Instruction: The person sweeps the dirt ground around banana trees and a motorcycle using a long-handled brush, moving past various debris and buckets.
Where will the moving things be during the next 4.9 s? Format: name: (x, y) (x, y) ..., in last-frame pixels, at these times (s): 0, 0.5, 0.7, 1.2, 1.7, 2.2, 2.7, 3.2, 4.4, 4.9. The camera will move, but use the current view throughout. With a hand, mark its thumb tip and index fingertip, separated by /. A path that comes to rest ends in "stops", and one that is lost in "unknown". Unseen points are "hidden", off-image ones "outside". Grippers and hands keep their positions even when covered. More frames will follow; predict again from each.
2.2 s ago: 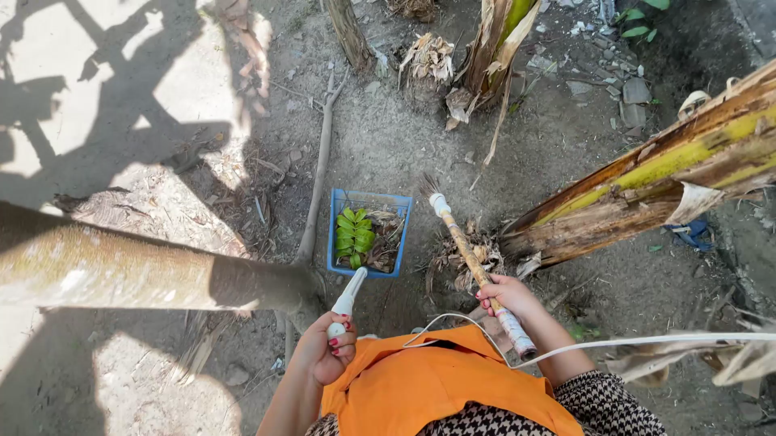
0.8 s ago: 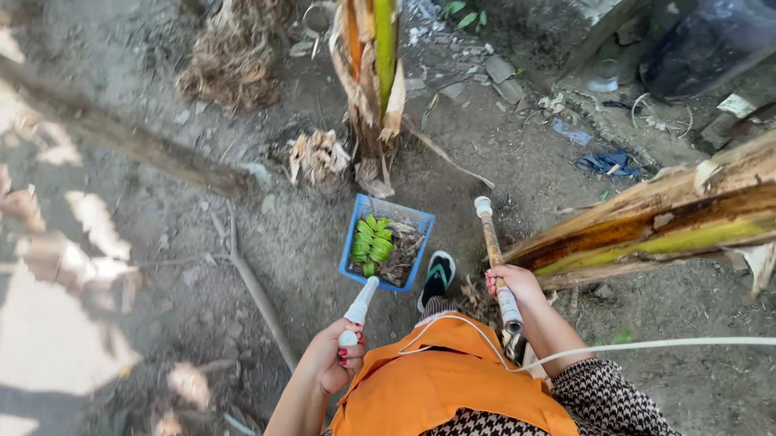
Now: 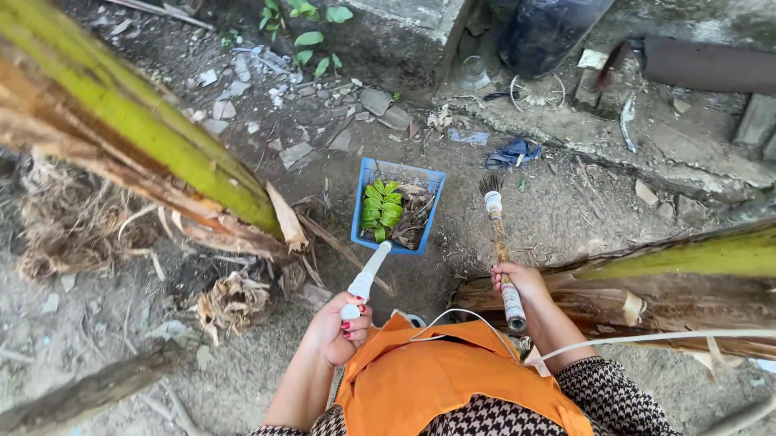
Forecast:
bamboo-handled stick broom: (500, 241) (473, 194) (462, 182) (480, 60) (491, 97) (483, 100) (461, 93) (424, 55) (424, 45) (449, 47)
blue dustpan with white handle: (396, 208) (378, 170) (374, 150) (378, 133) (391, 110) (392, 121) stops
left hand: (357, 300)/(361, 299) (334, 196)/(335, 200) (329, 172)/(329, 176) (342, 124)/(343, 128) (372, 101)/(373, 104) (395, 99)/(393, 103) (419, 96)/(418, 76) (420, 52)/(413, 42) (408, 36)/(405, 29) (414, 43)/(411, 35)
right hand: (496, 266)/(498, 270) (467, 217)/(468, 218) (458, 210)/(462, 209) (471, 99)/(479, 86) (508, 126)/(504, 111) (503, 131)/(501, 111) (455, 117)/(462, 120) (411, 93)/(412, 100) (413, 74)/(423, 77) (427, 84)/(434, 81)

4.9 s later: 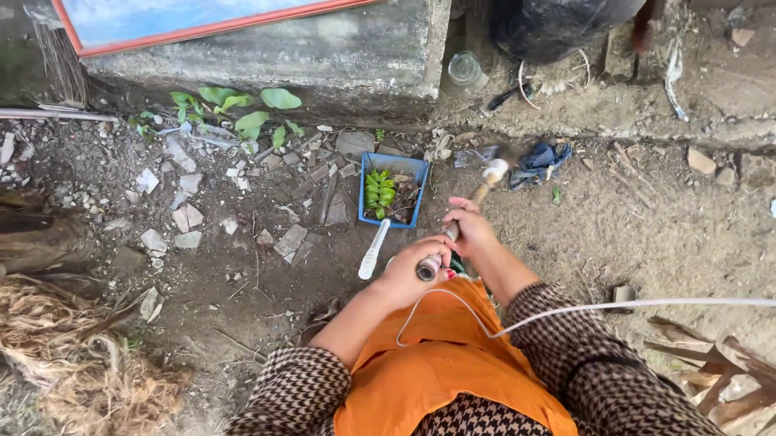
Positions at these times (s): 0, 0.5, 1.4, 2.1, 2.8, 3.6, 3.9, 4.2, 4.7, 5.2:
bamboo-handled stick broom: (477, 197) (435, 194) (186, 244) (149, 226) (212, 209) (94, 184) (129, 148) (64, 160) (49, 197) (67, 215)
left hand: (451, 279)/(443, 266) (431, 274)/(409, 275) (223, 274)/(203, 280) (151, 289)/(130, 299) (227, 271)/(205, 279) (64, 218)/(49, 220) (52, 201)/(43, 199) (7, 233)/outside (20, 250)/(7, 252) (53, 255)/(46, 248)
right hand: (447, 214)/(452, 198) (406, 202)/(404, 196) (230, 251)/(224, 242) (205, 240)/(205, 227) (245, 228)/(242, 215) (162, 209)/(164, 200) (179, 181)/(187, 172) (123, 200)/(129, 189) (109, 224)/(113, 213) (119, 235)/(122, 226)

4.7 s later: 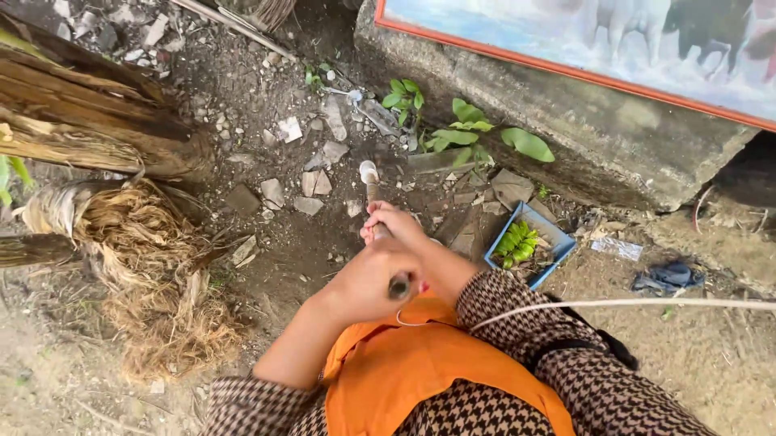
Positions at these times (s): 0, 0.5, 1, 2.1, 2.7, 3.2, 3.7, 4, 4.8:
bamboo-handled stick broom: (373, 200) (372, 219) (405, 222) (328, 231) (309, 207) (247, 172) (239, 141) (255, 150) (258, 193)
left hand: (417, 288)/(408, 288) (422, 294)/(428, 290) (431, 302)/(421, 295) (298, 327)/(282, 319) (283, 299)/(267, 295) (261, 248)/(244, 244) (246, 202)/(228, 200) (284, 190)/(273, 190) (213, 255)/(184, 231)
right hand: (369, 225)/(369, 211) (365, 235)/(364, 223) (391, 229)/(403, 204) (330, 237)/(330, 242) (318, 218)/(322, 220) (268, 188)/(279, 192) (267, 171)/(276, 171) (288, 174)/(291, 176) (299, 207)/(287, 201)

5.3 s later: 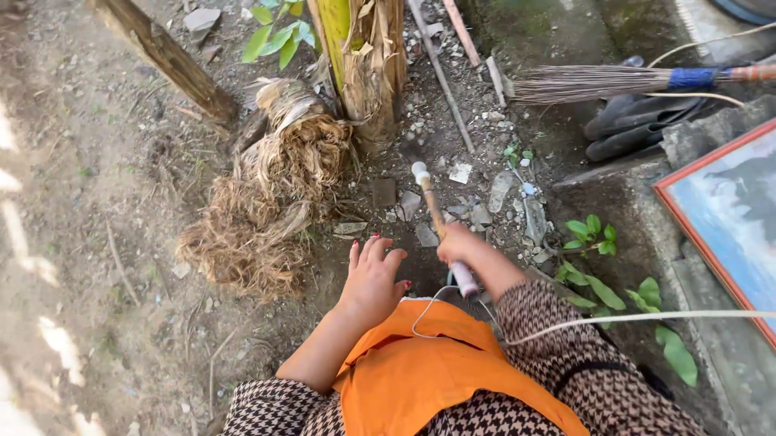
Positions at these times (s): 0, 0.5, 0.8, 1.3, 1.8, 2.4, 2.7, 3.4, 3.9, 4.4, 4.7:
bamboo-handled stick broom: (435, 214) (468, 238) (423, 250) (420, 218) (480, 243) (507, 260) (453, 270) (507, 272) (482, 282) (514, 289) (450, 286)
left hand: (402, 286)/(401, 255) (392, 284)/(395, 256) (390, 277)/(395, 249) (372, 282)/(373, 252) (374, 289)/(378, 260) (383, 290)/(391, 268) (393, 299)/(398, 292) (437, 344)/(447, 336) (499, 381)/(516, 352) (523, 379)/(516, 367) (488, 376)/(477, 365)
right hand: (442, 255)/(443, 243) (467, 277)/(471, 270) (458, 308)/(448, 275) (428, 260)/(431, 249) (474, 284)/(480, 280) (501, 306)/(506, 293) (468, 320)/(465, 305) (516, 320)/(516, 291) (482, 310)/(477, 302) (477, 292)/(479, 285) (432, 295)/(431, 293)

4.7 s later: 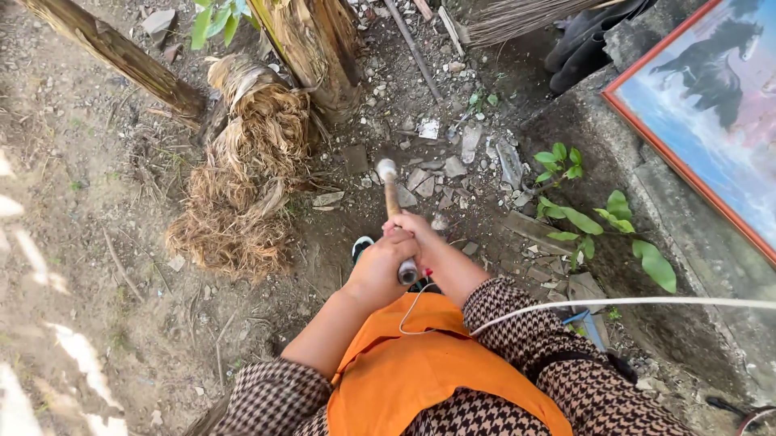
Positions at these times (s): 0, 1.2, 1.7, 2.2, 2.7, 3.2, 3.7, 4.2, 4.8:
bamboo-handled stick broom: (393, 203) (320, 175) (271, 187) (238, 169) (229, 178) (360, 182) (439, 147) (478, 117) (494, 17)
left hand: (426, 272)/(413, 262) (343, 236)/(332, 230) (232, 234)/(219, 227) (210, 223)/(203, 214) (211, 251)/(198, 243) (324, 233)/(314, 224) (412, 187)/(432, 148) (449, 131)/(455, 91) (450, 2)/outside
right hand: (387, 223)/(388, 223) (324, 200)/(319, 188) (277, 199)/(281, 191) (255, 179)/(259, 173) (249, 200)/(254, 189) (351, 189)/(353, 192) (440, 153)/(438, 169) (491, 160)/(484, 148) (499, 58)/(500, 40)

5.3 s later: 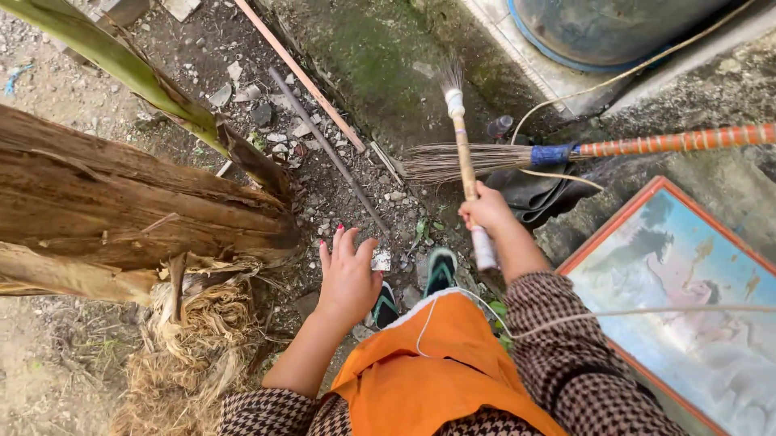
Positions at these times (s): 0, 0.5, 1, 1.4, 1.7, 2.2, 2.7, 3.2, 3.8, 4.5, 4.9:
bamboo-handled stick broom: (467, 167) (456, 111) (442, 99) (436, 96) (429, 52) outside outside outside outside outside outside
left hand: (375, 275)/(372, 241) (399, 211)/(391, 178) (415, 165)/(401, 132) (417, 144)/(403, 112) (411, 82)/(397, 47) outside outside outside outside outside outside
right hand: (461, 216)/(465, 187) (482, 166)/(476, 130) (494, 150)/(465, 125) (476, 134)/(456, 114) (478, 91)/(455, 62) (409, 4)/outside outside outside outside outside outside

